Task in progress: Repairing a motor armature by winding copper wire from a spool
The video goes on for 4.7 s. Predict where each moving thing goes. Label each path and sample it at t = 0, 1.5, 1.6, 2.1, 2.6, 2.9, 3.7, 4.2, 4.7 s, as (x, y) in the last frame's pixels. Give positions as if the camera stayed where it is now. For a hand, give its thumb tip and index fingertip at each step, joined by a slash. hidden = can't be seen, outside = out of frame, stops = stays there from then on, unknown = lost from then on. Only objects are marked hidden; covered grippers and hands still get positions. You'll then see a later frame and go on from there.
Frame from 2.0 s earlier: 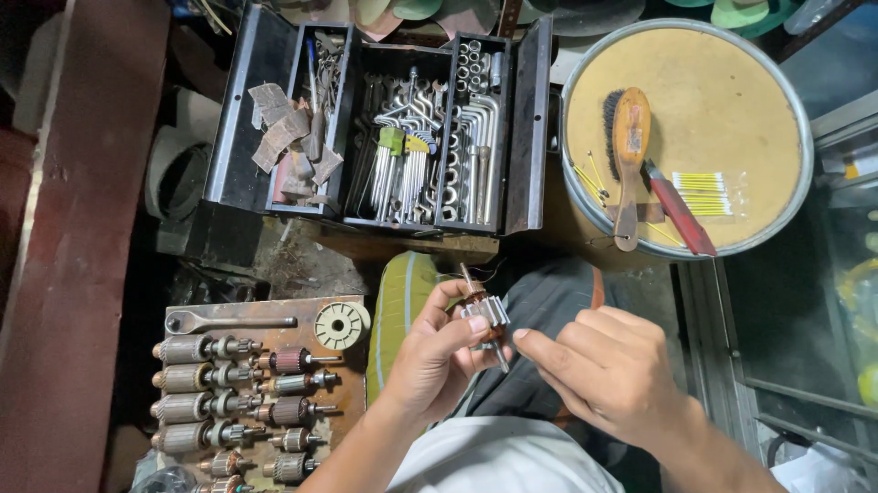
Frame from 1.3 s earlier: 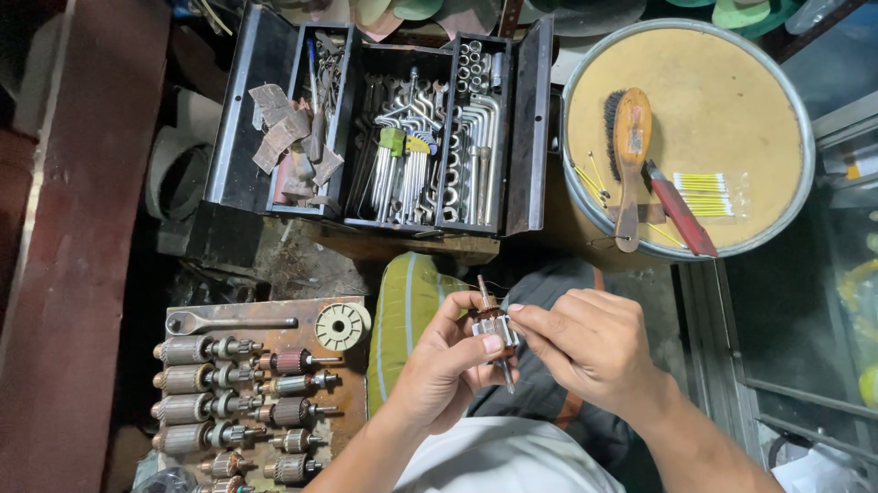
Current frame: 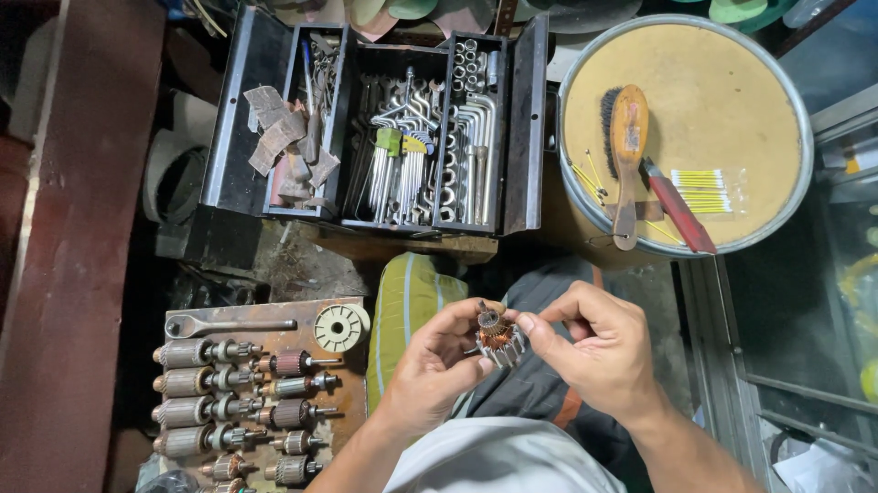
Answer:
motor armature with copper windings: (498, 340) (475, 313) (475, 312) (474, 324) (481, 334) (482, 338) (493, 342) stops
thin copper wire strand: (514, 319) (500, 325) (500, 325) (494, 337) (502, 326) (502, 323) (510, 326) stops
left hand: (490, 361)/(493, 310) (468, 342)/(474, 284) (470, 342)/(475, 285) (471, 327)/(457, 303) (487, 337)/(472, 313) (492, 346)/(476, 315) (496, 370)/(488, 313) (485, 365)/(496, 318) (483, 367)/(489, 319)
right hand: (526, 319)/(541, 331) (523, 343)/(510, 328) (523, 344)/(508, 329) (527, 348)/(503, 334) (514, 338)/(513, 327) (511, 332)/(514, 323) (518, 328)/(531, 329) (524, 322)/(535, 330) (520, 330)/(528, 339)

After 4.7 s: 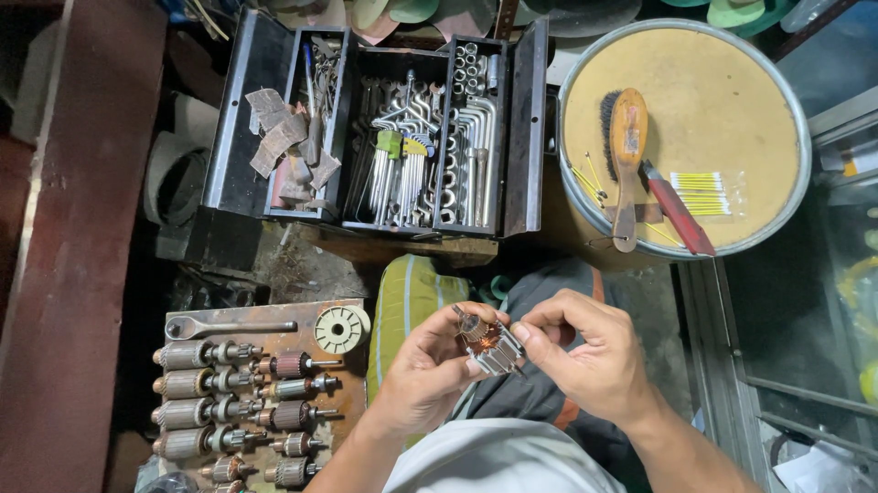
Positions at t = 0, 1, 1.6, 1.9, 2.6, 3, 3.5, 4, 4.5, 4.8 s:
motor armature with copper windings: (491, 345) (480, 332) (476, 326) (471, 329) (469, 324) (464, 330) (470, 316) (480, 309) stops
left hand: (483, 367)/(489, 319) (470, 348)/(471, 301) (463, 325)/(477, 285) (460, 323)/(476, 294) (457, 323)/(476, 289) (454, 323)/(469, 300) (458, 307)/(475, 278) (470, 327)/(478, 277) (467, 318)/(477, 287) (466, 310)/(466, 292)
right hand: (520, 329)/(528, 338) (513, 349)/(512, 340) (494, 354)/(498, 339) (488, 359)/(489, 345) (489, 354)/(489, 343) (483, 360)/(482, 347) (490, 347)/(488, 334) (507, 336)/(510, 323) (516, 337)/(508, 319) (517, 338)/(508, 329)

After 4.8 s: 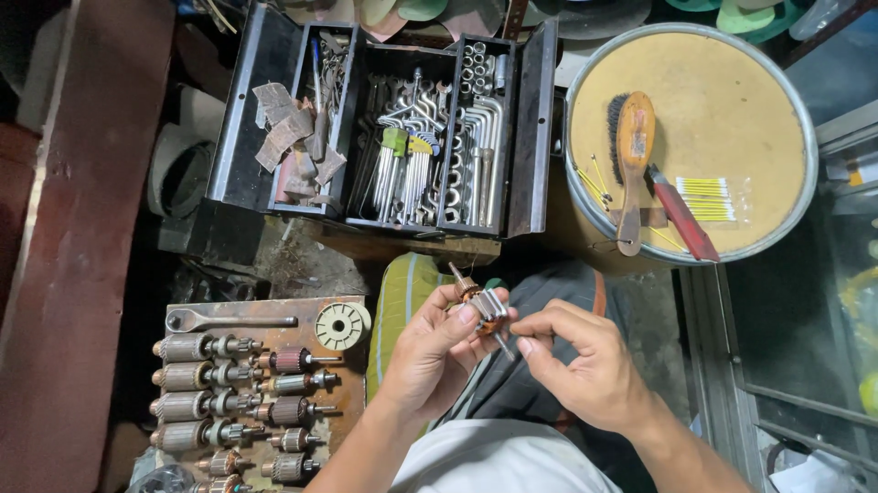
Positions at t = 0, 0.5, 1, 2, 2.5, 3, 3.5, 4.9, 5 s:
motor armature with copper windings: (484, 308) (480, 336) (488, 343) (497, 344) (492, 337) (493, 335) (485, 336) (471, 302) (471, 302)
thin copper wire strand: (509, 330) (503, 349) (506, 337) (515, 329) (510, 322) (508, 318) (500, 312) stops
left hand: (472, 312)/(472, 294) (480, 323)/(469, 322) (492, 324)/(479, 325) (512, 364)/(487, 330) (504, 366)/(485, 312) (493, 365)/(488, 309) (470, 356)/(481, 307) (458, 320)/(471, 278) (458, 320)/(471, 277)
right hand: (523, 341)/(514, 332) (518, 363)/(517, 351) (513, 347)/(518, 336) (522, 334)/(528, 321) (517, 331)/(526, 318) (517, 325)/(521, 312) (515, 319)/(513, 307) (517, 321)/(506, 303) (516, 324)/(506, 307)

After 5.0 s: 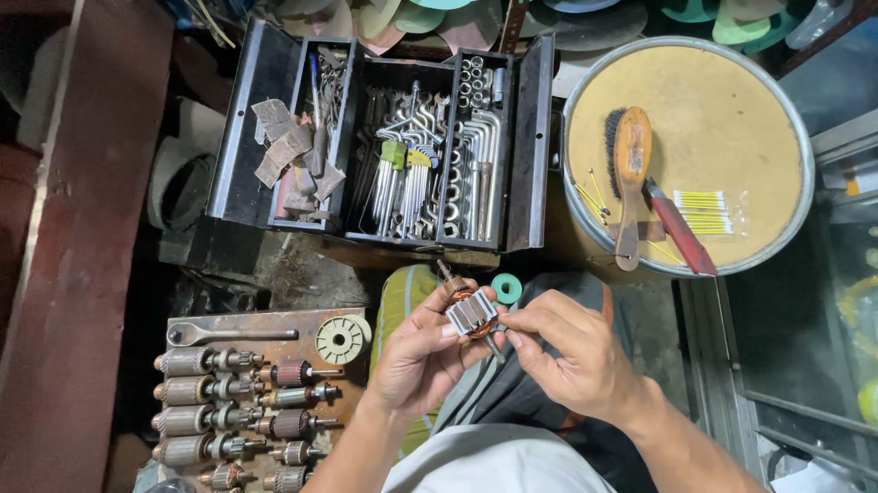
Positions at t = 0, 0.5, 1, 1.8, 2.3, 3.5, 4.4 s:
motor armature with copper windings: (472, 314) (469, 295) (467, 270) (446, 279) (463, 296) (478, 302) (495, 335)
green plastic wire spool: (505, 289) (505, 289) (504, 277) (506, 341) (551, 281) stops
thin copper wire strand: (499, 325) (498, 323) hidden hidden (493, 386) (502, 394) (517, 313)
left hand: (458, 332)/(472, 287) (455, 312)/(459, 273) (452, 293)/(450, 248) (430, 304)/(442, 250) (446, 315)/(473, 286) (463, 315)/(466, 293) (495, 340)/(482, 322)
right hand: (516, 337)/(506, 319) (511, 339)/(505, 321) (506, 295)/(504, 297) (519, 405)/(503, 364) (523, 418)/(502, 386) (523, 420)/(509, 398) (526, 324)/(528, 309)

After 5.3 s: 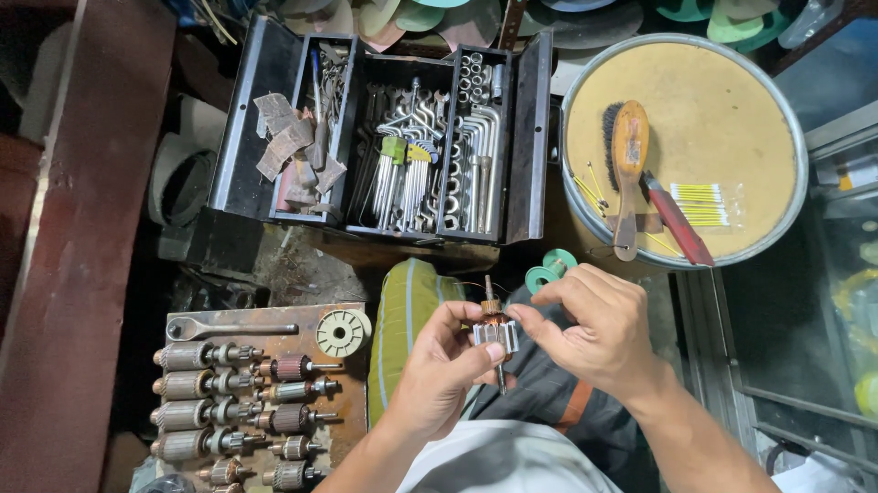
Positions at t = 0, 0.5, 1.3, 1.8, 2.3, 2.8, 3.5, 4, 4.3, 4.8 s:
motor armature with copper windings: (495, 336) (498, 338) (494, 342) (482, 327) (485, 319) (487, 320) (482, 331) (485, 337) (491, 340) (496, 342)
thin copper wire strand: (509, 299) (514, 315) (521, 321) (513, 323) (511, 330) (512, 338) (503, 343) (509, 328) stops
left hand: (498, 348)/(482, 321) (491, 356)/(487, 317) (478, 359)/(480, 317) (471, 342)/(480, 303) (473, 339)/(483, 299) (472, 335)/(487, 296) (484, 333)/(476, 312) (494, 344)/(482, 320) (501, 358)/(488, 322) (498, 366)/(494, 318)
right hand: (515, 305)/(545, 308) (521, 315)/(535, 318) (533, 319)/(540, 328) (527, 337)/(518, 322) (537, 349)/(519, 331) (531, 352)/(522, 342) (517, 350)/(519, 340) (517, 331)/(522, 323) (518, 328)/(525, 323) (522, 329)/(532, 332)

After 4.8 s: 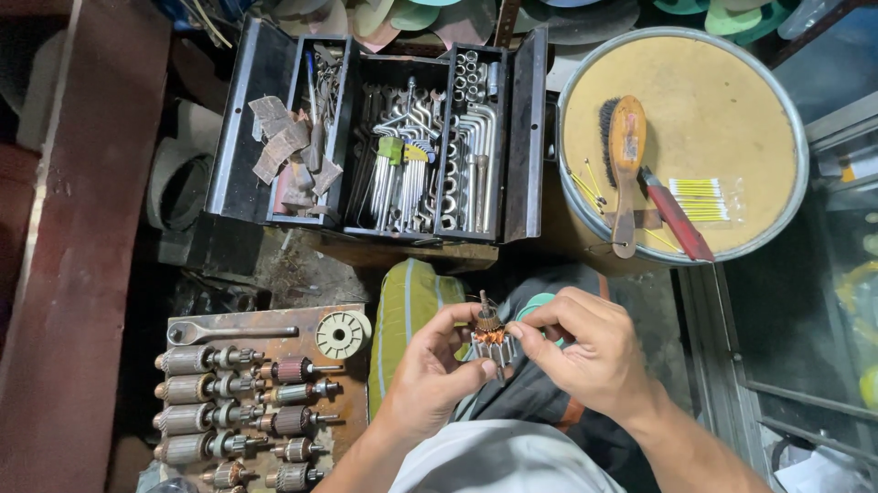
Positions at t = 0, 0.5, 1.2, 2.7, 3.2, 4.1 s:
motor armature with copper windings: (491, 341) (497, 346) (490, 349) (464, 329) (472, 315) (477, 330)
left hand: (493, 365)/(489, 317) (490, 369)/(496, 322) (480, 369)/(493, 326) (449, 347)/(459, 296) (458, 328)/(472, 287) (482, 332)/(471, 314)
right hand: (516, 328)/(526, 330) (523, 323)/(533, 331) (519, 333)/(530, 344) (530, 364)/(510, 346) (530, 350)/(512, 338) (520, 342)/(511, 328)

